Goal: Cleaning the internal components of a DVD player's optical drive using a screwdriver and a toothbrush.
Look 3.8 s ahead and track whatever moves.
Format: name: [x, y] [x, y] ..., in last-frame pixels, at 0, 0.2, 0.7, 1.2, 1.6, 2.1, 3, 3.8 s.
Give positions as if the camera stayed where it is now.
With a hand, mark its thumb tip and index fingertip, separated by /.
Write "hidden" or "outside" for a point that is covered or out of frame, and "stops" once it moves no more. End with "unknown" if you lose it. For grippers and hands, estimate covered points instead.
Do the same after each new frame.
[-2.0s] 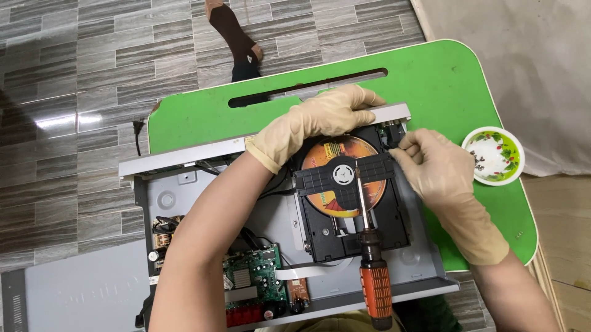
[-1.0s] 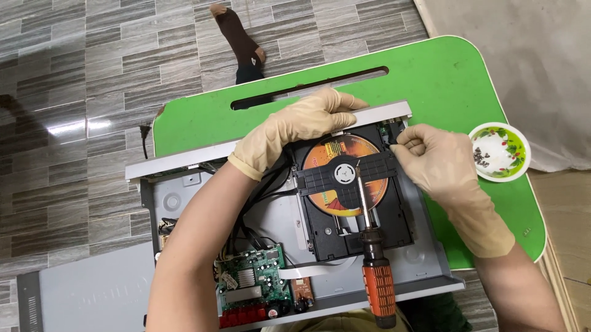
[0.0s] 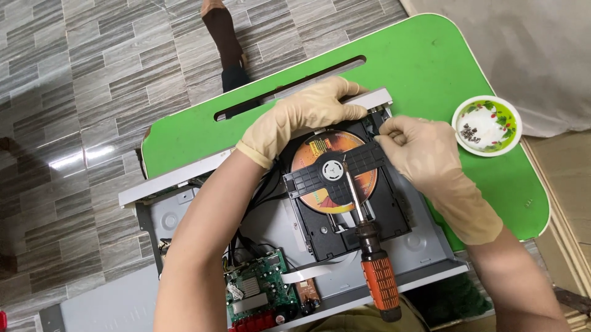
screwdriver with orange and black handle: [368, 239] [368, 239] [368, 239] [368, 239] [368, 239] [368, 239] [372, 238] [397, 232]
left hand: [372, 114]/[373, 97] [368, 114]/[370, 99] [366, 111]/[364, 111] [364, 114]/[371, 99] [365, 121]/[377, 102] [362, 117]/[375, 92] [360, 114]/[373, 83] [342, 112]/[360, 90]
right hand: [384, 140]/[382, 133] [384, 139]/[382, 133] [384, 142]/[384, 135] [384, 140]/[383, 133] [386, 140]/[387, 131] [387, 141]/[386, 130] [360, 295]/[388, 233] [401, 286]/[418, 232]

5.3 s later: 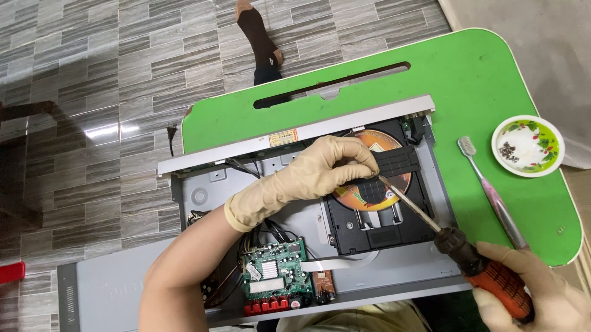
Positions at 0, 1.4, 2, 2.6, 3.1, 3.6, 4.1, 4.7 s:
screwdriver with orange and black handle: [452, 243] [443, 241] [446, 239] [458, 238] [453, 244] [452, 231] [481, 210] [463, 208]
left hand: [370, 171]/[376, 173] [372, 175]/[370, 176] [373, 179]/[378, 178] [376, 180]/[391, 180] [357, 187]/[375, 190] [371, 179]/[393, 158] [388, 111]/[394, 80] [413, 110]/[416, 100]
right hand: [480, 287]/[484, 245] [466, 276]/[465, 246] [472, 275]/[474, 249] [482, 268]/[496, 255] [487, 272]/[482, 262] [479, 254]/[495, 232] [501, 258]/[509, 226] [482, 251]/[487, 222]

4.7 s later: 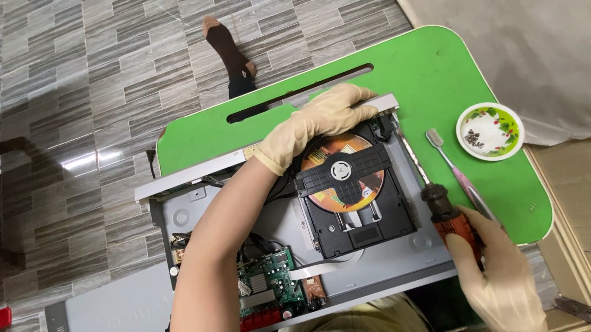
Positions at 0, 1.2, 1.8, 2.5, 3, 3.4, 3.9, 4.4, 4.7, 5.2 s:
screwdriver with orange and black handle: [436, 198] [414, 187] [411, 186] [410, 182] [413, 183] [410, 184] [416, 183] [423, 180] [425, 178] [420, 182]
left hand: [377, 109]/[380, 99] [375, 110]/[378, 96] [374, 111]/[376, 97] [373, 110]/[376, 98] [371, 104]/[394, 87] [383, 109]/[403, 116] [372, 120]/[407, 124] [362, 115]/[407, 97] [365, 120]/[399, 89] [365, 120]/[395, 88]
right hand: [456, 238]/[460, 209] [433, 216]/[432, 198] [431, 213]/[429, 200] [429, 209]/[428, 195] [425, 214]/[436, 191] [420, 216]/[432, 194] [425, 216]/[441, 191] [421, 213]/[443, 181] [427, 211]/[443, 179] [420, 213]/[441, 185]

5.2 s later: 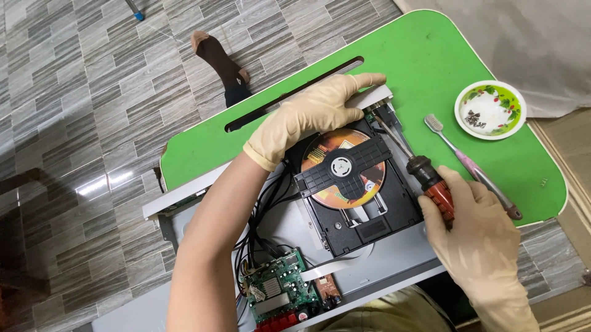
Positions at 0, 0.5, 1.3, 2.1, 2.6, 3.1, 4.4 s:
screwdriver with orange and black handle: [421, 170] [416, 169] [414, 170] [418, 174] [424, 100] [403, 105] [396, 113]
left hand: [359, 114]/[385, 78] [360, 114]/[381, 80] [360, 114]/[381, 80] [359, 115]/[380, 79] [359, 116]/[375, 79] [356, 114]/[372, 82] [359, 112]/[374, 85]
right hand: [425, 201]/[443, 170] [419, 198]/[438, 171] [420, 177]/[407, 160] [429, 183]/[416, 165] [394, 124]/[410, 121] [381, 123]/[403, 112] [386, 127]/[393, 116]

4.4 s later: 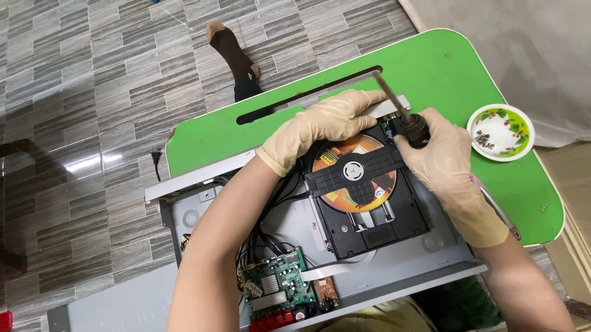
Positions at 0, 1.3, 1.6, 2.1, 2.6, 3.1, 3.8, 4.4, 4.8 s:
screwdriver with orange and black handle: [413, 124] [401, 115] [394, 124] [392, 125] [401, 119] [418, 125] [438, 131] [439, 196] [432, 184]
right hand: [401, 137]/[409, 127] [388, 124]/[399, 117] [392, 131]/[393, 122] [394, 124]/[387, 118] [388, 121]/[402, 119] [397, 136]/[414, 126] [421, 147]/[430, 135] [443, 209]/[442, 185] [437, 191]/[436, 172]

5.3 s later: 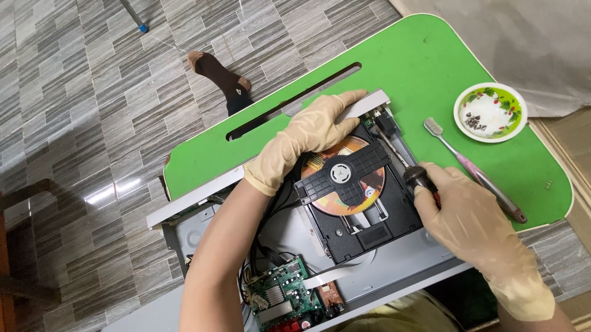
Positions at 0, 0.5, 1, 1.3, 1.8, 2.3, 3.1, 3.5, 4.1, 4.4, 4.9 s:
screwdriver with orange and black handle: [416, 178] [415, 177] [416, 176] [416, 174] [417, 174] [427, 167] [422, 169] [429, 163] [432, 162] [424, 170] [417, 171]
right hand: [422, 187]/[420, 166] [421, 187]/[418, 171] [420, 187]/[423, 163] [417, 189]/[424, 161] [417, 188]/[426, 158] [431, 183]/[434, 150] [424, 184]/[430, 152] [435, 179]/[435, 146] [439, 177]/[437, 143] [426, 184]/[432, 151] [419, 185]/[426, 152]

